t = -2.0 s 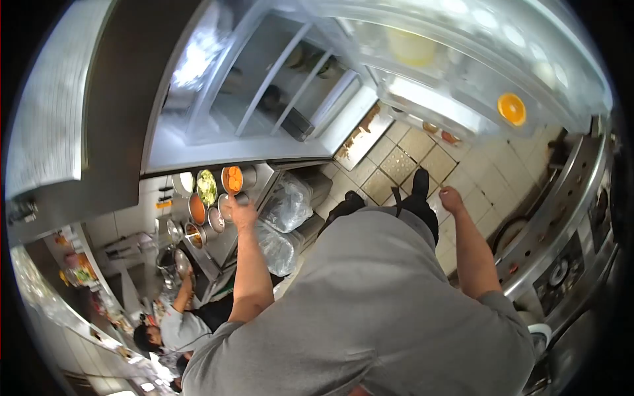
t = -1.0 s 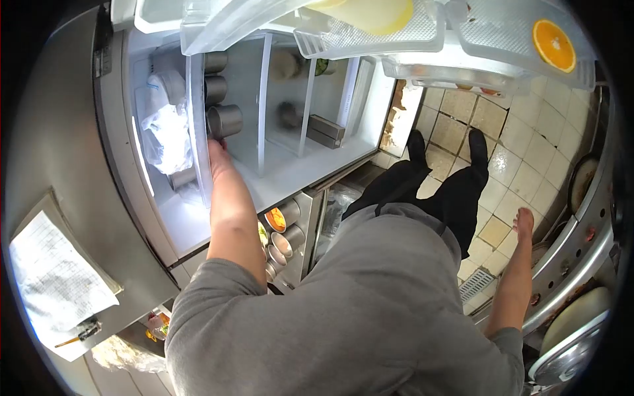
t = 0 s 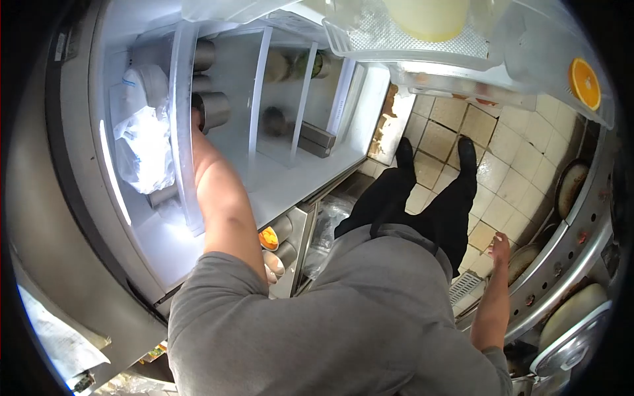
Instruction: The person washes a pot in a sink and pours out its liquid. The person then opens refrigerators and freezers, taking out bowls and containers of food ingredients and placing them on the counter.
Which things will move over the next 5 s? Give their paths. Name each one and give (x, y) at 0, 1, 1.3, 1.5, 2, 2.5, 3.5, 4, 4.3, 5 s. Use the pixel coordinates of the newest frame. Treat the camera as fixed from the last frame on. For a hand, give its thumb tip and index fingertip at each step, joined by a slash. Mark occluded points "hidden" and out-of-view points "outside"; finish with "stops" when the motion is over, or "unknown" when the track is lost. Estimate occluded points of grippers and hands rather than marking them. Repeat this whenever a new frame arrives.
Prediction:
steel cup of white garlic cloves: (211, 110) (237, 142) (301, 209) (328, 283) (311, 321) (289, 305) (273, 290) stops
steel cup of yellow minced food: hidden (218, 163) (258, 198) (283, 261) (288, 308) (268, 287) (254, 277) stops
steel cup of brown spices: (202, 84) (211, 105) (255, 156) (286, 235) (291, 299) (278, 285) (266, 270) stops
left hand: (189, 106)/(180, 106) (222, 134)/(222, 130) (275, 197)/(265, 177) (303, 269)/(299, 256) (298, 313)/(296, 308) (278, 299)/(277, 294) (300, 284)/(289, 276) (255, 147)/(221, 136) (223, 55)/(196, 64) (222, 60)/(208, 65)
right hand: (495, 233)/(495, 229) (530, 187)/(528, 185) (541, 174)/(539, 173) (530, 162)/(528, 163) (488, 185)/(488, 183) (464, 239)/(464, 235) (513, 191)/(514, 186) (523, 199)/(520, 199) (529, 232)/(529, 234) (525, 234)/(524, 232)

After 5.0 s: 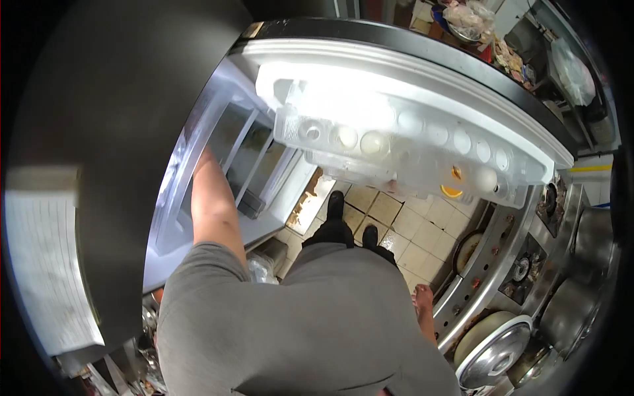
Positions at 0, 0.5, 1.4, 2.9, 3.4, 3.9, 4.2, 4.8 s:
steel cup of pale slices: hidden (214, 176) (211, 354) (188, 337) stops
white plate in a plastic bag: (176, 158) (176, 158) hidden (166, 199) (194, 159) (237, 244) (223, 300) (182, 314)
left hand: (212, 117)/(199, 115) (224, 188)/(215, 193) (220, 359)/(217, 362) (343, 358)/(336, 358) (282, 344)/(278, 345) (249, 342)/(247, 340) (242, 341)/(241, 338) (274, 371)/(284, 370)
right hand: (417, 284)/(416, 283) (434, 276)/(432, 275) (338, 243)/(339, 242) (115, 157)/(110, 172) (182, 122)/(183, 118) (282, 253)/(276, 238) (238, 304)/(234, 291) (186, 318)/(181, 307)

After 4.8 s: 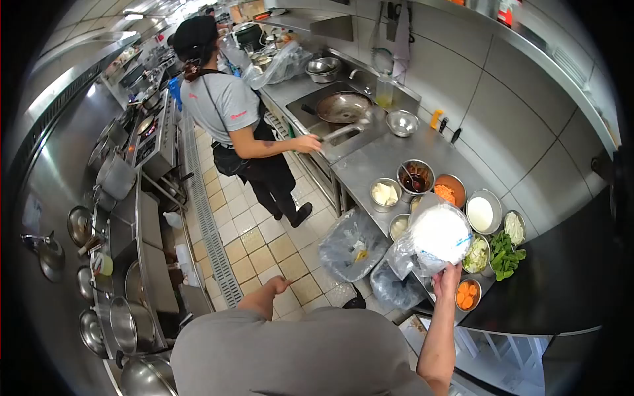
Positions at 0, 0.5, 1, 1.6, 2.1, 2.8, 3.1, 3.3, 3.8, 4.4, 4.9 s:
steel cup of green vegetables: hidden hidden hidden (548, 357) (556, 312) (529, 378) (479, 391) (433, 354) (347, 187) (379, 163) (379, 163)
left hand: (293, 277)/(285, 281) (353, 264)/(350, 264) (403, 324)/(407, 315) (537, 368)/(554, 342) (555, 321)/(557, 303) (517, 388)/(523, 382) outside/(468, 391) (416, 361)/(415, 352) (351, 191)/(341, 190) (334, 215)/(326, 197) (316, 334)/(317, 314)
right hand: (446, 259)/(453, 251) (447, 272)/(463, 268) (461, 369)/(464, 362) outside outside outside outside outside (408, 380)/(406, 379) outside unknown

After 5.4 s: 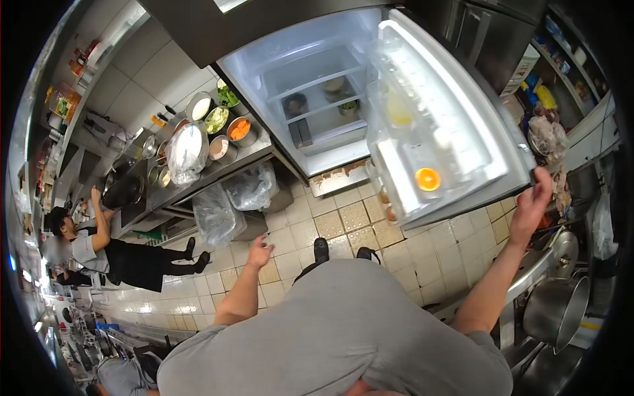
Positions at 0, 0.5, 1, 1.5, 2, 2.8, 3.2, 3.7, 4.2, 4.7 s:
refrigerator door with shelves: (446, 129) (367, 122) (331, 94) (407, 34) stops
left hand: (273, 244)/(264, 234) (325, 207)/(325, 192) (286, 178)/(288, 169) (352, 175)/(349, 170) (531, 14)/(527, 4) unknown
right hand: (528, 183)/(536, 168) (594, 240)/(591, 231) outside (576, 50)/(574, 42) unknown

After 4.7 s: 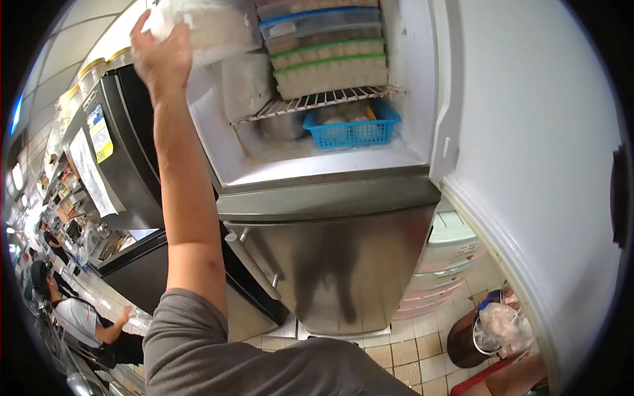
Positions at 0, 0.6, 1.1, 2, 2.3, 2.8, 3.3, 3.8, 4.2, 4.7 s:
clear lidded container of frozen food: (208, 30) (152, 156) (162, 325) (195, 342) (182, 335) (196, 331) (228, 348) (277, 370) outside outside
left hand: (181, 20)/(154, 13) (91, 225)/(97, 208) (131, 338)/(127, 314) (154, 339)/(155, 316) (143, 334)/(145, 316) (167, 327)/(172, 326) (198, 350)/(190, 343) (244, 349)/(256, 344) (309, 387)/(321, 380) outside
right hand: (589, 194)/(588, 188) (492, 331)/(485, 315) (204, 329)/(204, 321) (232, 339)/(232, 333) (218, 339)/(216, 335) (215, 344)/(228, 331) (254, 353)/(264, 339) (310, 395)/(319, 391) outside outside

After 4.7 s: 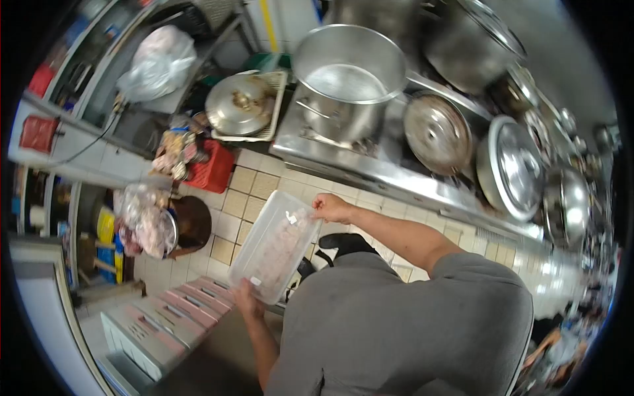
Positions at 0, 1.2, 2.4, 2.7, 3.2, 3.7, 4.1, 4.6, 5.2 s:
clear lidded container of frozen food: (275, 247) (417, 193) (420, 190) (413, 186) (413, 189) (420, 189) (421, 191) (422, 190) (415, 191)
left hand: (244, 276)/(238, 269) (404, 181)/(398, 158) (422, 193)/(426, 170) unknown
right hand: (310, 215)/(314, 209) (444, 212)/(440, 221) (437, 205)/(437, 211) (442, 189)/(437, 197) (450, 192)/(437, 198) (452, 189)/(445, 196) (451, 189)/(448, 195) (453, 191)/(450, 198) (446, 199)/(444, 205)

